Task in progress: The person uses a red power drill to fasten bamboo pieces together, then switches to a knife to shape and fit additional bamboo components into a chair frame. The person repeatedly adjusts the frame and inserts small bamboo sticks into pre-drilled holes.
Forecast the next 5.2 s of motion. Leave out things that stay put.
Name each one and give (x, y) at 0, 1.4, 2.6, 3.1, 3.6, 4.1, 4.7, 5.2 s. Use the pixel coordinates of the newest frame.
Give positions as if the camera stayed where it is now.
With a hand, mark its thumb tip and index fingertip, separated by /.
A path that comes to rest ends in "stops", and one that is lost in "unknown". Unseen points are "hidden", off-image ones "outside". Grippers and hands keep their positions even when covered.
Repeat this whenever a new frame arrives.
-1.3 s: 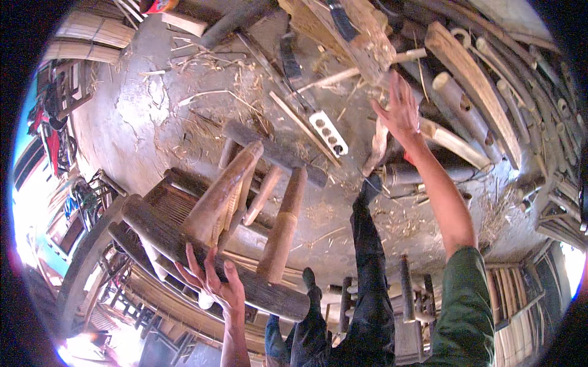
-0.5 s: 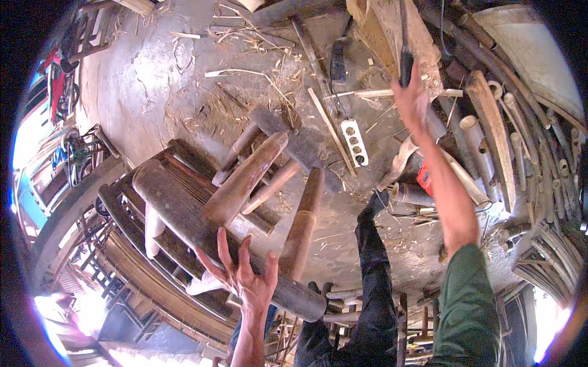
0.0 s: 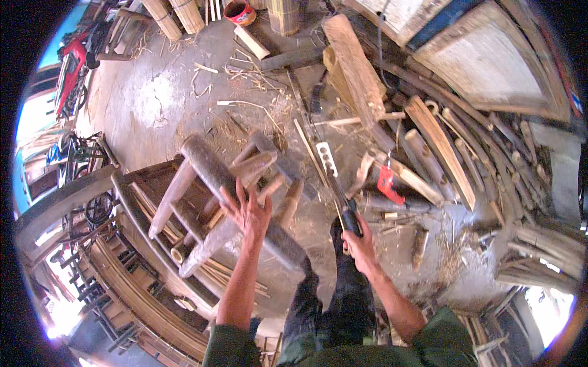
machete with black handle: (336, 191) (209, 345) (315, 312) (335, 313) (293, 301) (269, 310) (250, 315) (260, 323)
small thin bamboo stick: (341, 218) (191, 276) (240, 347) (246, 353) (260, 357) (270, 345) (271, 337) (283, 348)
left hand: (267, 200)/(254, 186) (202, 286)/(209, 285) (241, 355)/(254, 351) (243, 358)/(255, 358) (255, 360)/(267, 361) (261, 350)/(272, 348) (262, 343)/(271, 342) (270, 350)/(279, 354)
right hand: (345, 235)/(353, 216) (234, 334)/(250, 308) (327, 309)/(342, 299) (353, 312)/(361, 297) (324, 302)/(332, 291) (317, 312)/(325, 299) (304, 313)/(306, 305) (314, 320)/(314, 312)

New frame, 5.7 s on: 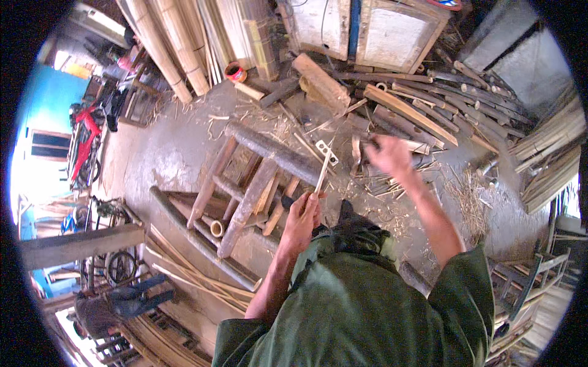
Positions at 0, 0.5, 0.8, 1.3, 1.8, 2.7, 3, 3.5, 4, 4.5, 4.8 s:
machete with black handle: (356, 131) (404, 99) (322, 161) (325, 138) (298, 172) (296, 175) (352, 115) (371, 108) (321, 142) (288, 168) (322, 136)
small thin bamboo stick: (322, 174) (313, 198) (322, 186) (306, 162) (306, 155) (307, 159) (310, 173) (315, 181) (312, 179) (291, 161) (312, 177)
left hand: (314, 194)/(324, 201) (298, 218)/(303, 226) (316, 190)/(315, 194) (313, 171)/(323, 168) (311, 175)/(317, 188) (309, 180)/(317, 191) (313, 195)/(316, 206) (310, 206)/(307, 211) (285, 186)/(279, 172) (291, 176)/(299, 180) (306, 193)/(317, 185)
right hand: (369, 145)/(374, 144) (412, 130)/(418, 134) (343, 182)/(345, 172) (329, 179)/(332, 176) (343, 183)/(336, 169) (342, 178)/(340, 170) (366, 146)/(368, 138) (379, 138)/(382, 137) (337, 167)/(340, 162) (328, 181)/(326, 167) (338, 147)/(342, 141)

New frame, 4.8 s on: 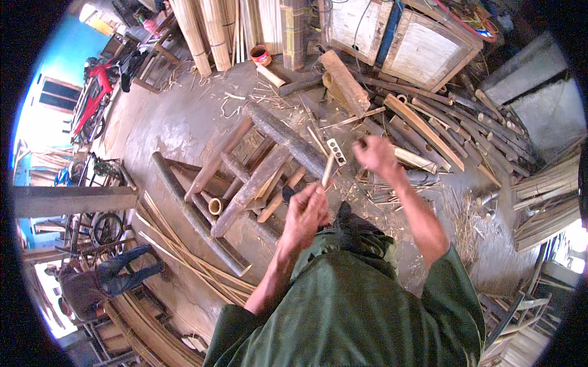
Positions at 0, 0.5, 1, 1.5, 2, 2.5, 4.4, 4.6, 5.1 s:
machete with black handle: (340, 134) (368, 120) (353, 148) (342, 123) (348, 136) (323, 134) (338, 32) (300, 133) (298, 127)
small thin bamboo stick: (328, 172) (332, 176) (291, 163) (267, 145) (273, 146) (275, 144) (295, 135) stops
left hand: (320, 186)/(330, 181) (330, 195)/(336, 189) (295, 166)/(303, 164) (280, 141)/(280, 140) (282, 142)/(280, 141) (285, 141)/(284, 140) (298, 136)/(291, 132) stops
right hand: (355, 147)/(358, 142) (377, 144)/(381, 142) (365, 174)/(370, 156) (359, 157)/(360, 141) (367, 161)/(366, 145) (347, 159)/(344, 139) (298, 118)/(302, 108) (323, 151)/(325, 138) (322, 149)/(325, 137)

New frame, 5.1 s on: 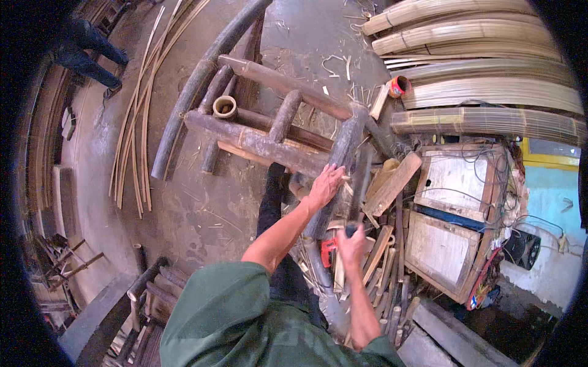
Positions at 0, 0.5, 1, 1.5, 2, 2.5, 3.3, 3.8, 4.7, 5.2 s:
machete with black handle: (360, 186) (382, 176) (410, 208) (425, 258) (348, 196) (365, 204) (334, 168) (333, 165) (357, 156) (349, 157)
small thin bamboo stick: (345, 178) (342, 177) (344, 178) (343, 180) (340, 181) (337, 183) (340, 177) (336, 177) (333, 179) (322, 181)
left hand: (341, 182)/(345, 172) (338, 182)/(343, 169) (340, 183)/(342, 171) (339, 184)/(343, 174) (340, 182)/(343, 171) (337, 182)/(339, 173) (334, 182)/(335, 177) (329, 182)/(329, 179) (325, 186)/(326, 184) (311, 191)/(311, 187)
right hand: (345, 223)/(357, 219) (362, 219)/(374, 213) (380, 214)/(388, 212) (360, 222)/(367, 222) (338, 231)/(350, 226) (335, 229)/(348, 225) (345, 189)/(341, 193) (340, 188)/(337, 194) (358, 182)/(352, 189) (344, 187)/(340, 198)

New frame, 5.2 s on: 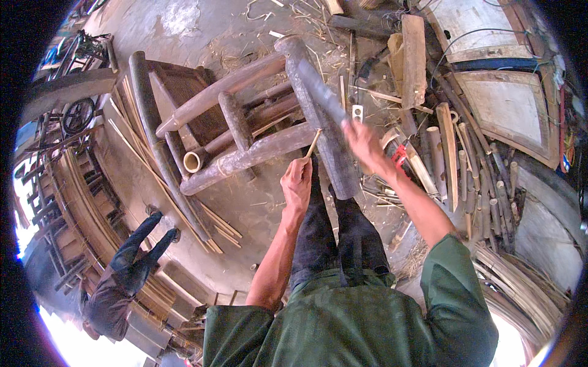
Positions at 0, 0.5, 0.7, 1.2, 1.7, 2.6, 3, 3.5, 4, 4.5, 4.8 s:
machete with black handle: (323, 95) (320, 101) (316, 122) (324, 144) (354, 91) (321, 156) (379, 100) (434, 98) (370, 118) (367, 117) (312, 191)
small thin bamboo stick: (313, 145) (315, 145) (313, 151) (288, 190) (287, 173) (320, 213) (321, 221) (329, 238) (334, 213) (342, 208) (335, 215)
left hand: (310, 163)/(306, 160) (310, 161)/(304, 163) (308, 165)/(303, 166) (293, 201)/(297, 203) (293, 188)/(301, 184) (324, 233)/(334, 236) (324, 247)/(336, 247) (327, 265)/(339, 259) (333, 246)/(342, 247) (328, 228)/(338, 241) (318, 215)/(316, 233)
right hand: (342, 130)/(350, 138) (340, 131)/(349, 139) (340, 141)/(348, 145) (356, 170)/(344, 154) (374, 138)/(378, 110) (381, 182)/(387, 168) (410, 152)/(417, 143) (429, 141)/(432, 132) (403, 147)/(413, 142) (401, 149)/(407, 135) (363, 207)/(360, 179)

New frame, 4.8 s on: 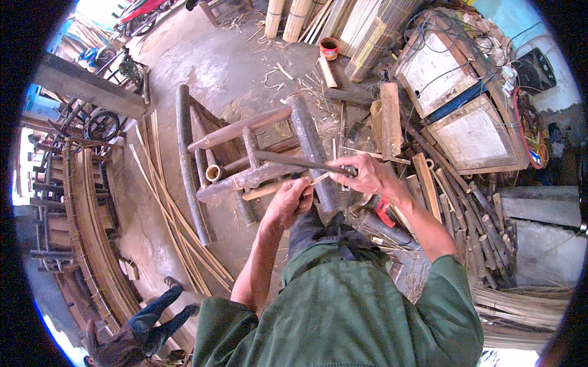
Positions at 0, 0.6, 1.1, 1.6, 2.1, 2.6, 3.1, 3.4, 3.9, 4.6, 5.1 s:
machete with black handle: (303, 163) (305, 166) (305, 161) (323, 139) (345, 128) (297, 148) (270, 181) (353, 120) (369, 104) (359, 134) (343, 134)
small thin bamboo stick: (318, 180) (302, 153) (311, 164) (308, 169) (302, 177) (284, 177) (291, 165) (286, 184) (286, 180) (284, 106) (292, 106)
left hand: (307, 176)/(305, 193) (309, 172)/(312, 177) (308, 178)/(317, 190) (312, 187)/(315, 196) (301, 192)/(306, 204) (283, 180)/(290, 171) (301, 198)/(300, 189) (285, 194)/(291, 205) (288, 188)/(294, 191) (289, 105)/(291, 111) (298, 107)/(295, 109)
right hand: (336, 174)/(334, 160) (341, 179)/(346, 170) (346, 158)/(352, 151) (350, 155)/(354, 153) (352, 151)/(354, 143) (302, 179)/(308, 177) (311, 177)/(317, 171) (351, 136)/(355, 136) (370, 123)/(376, 126) (361, 167)/(371, 154) (345, 162)/(356, 146)

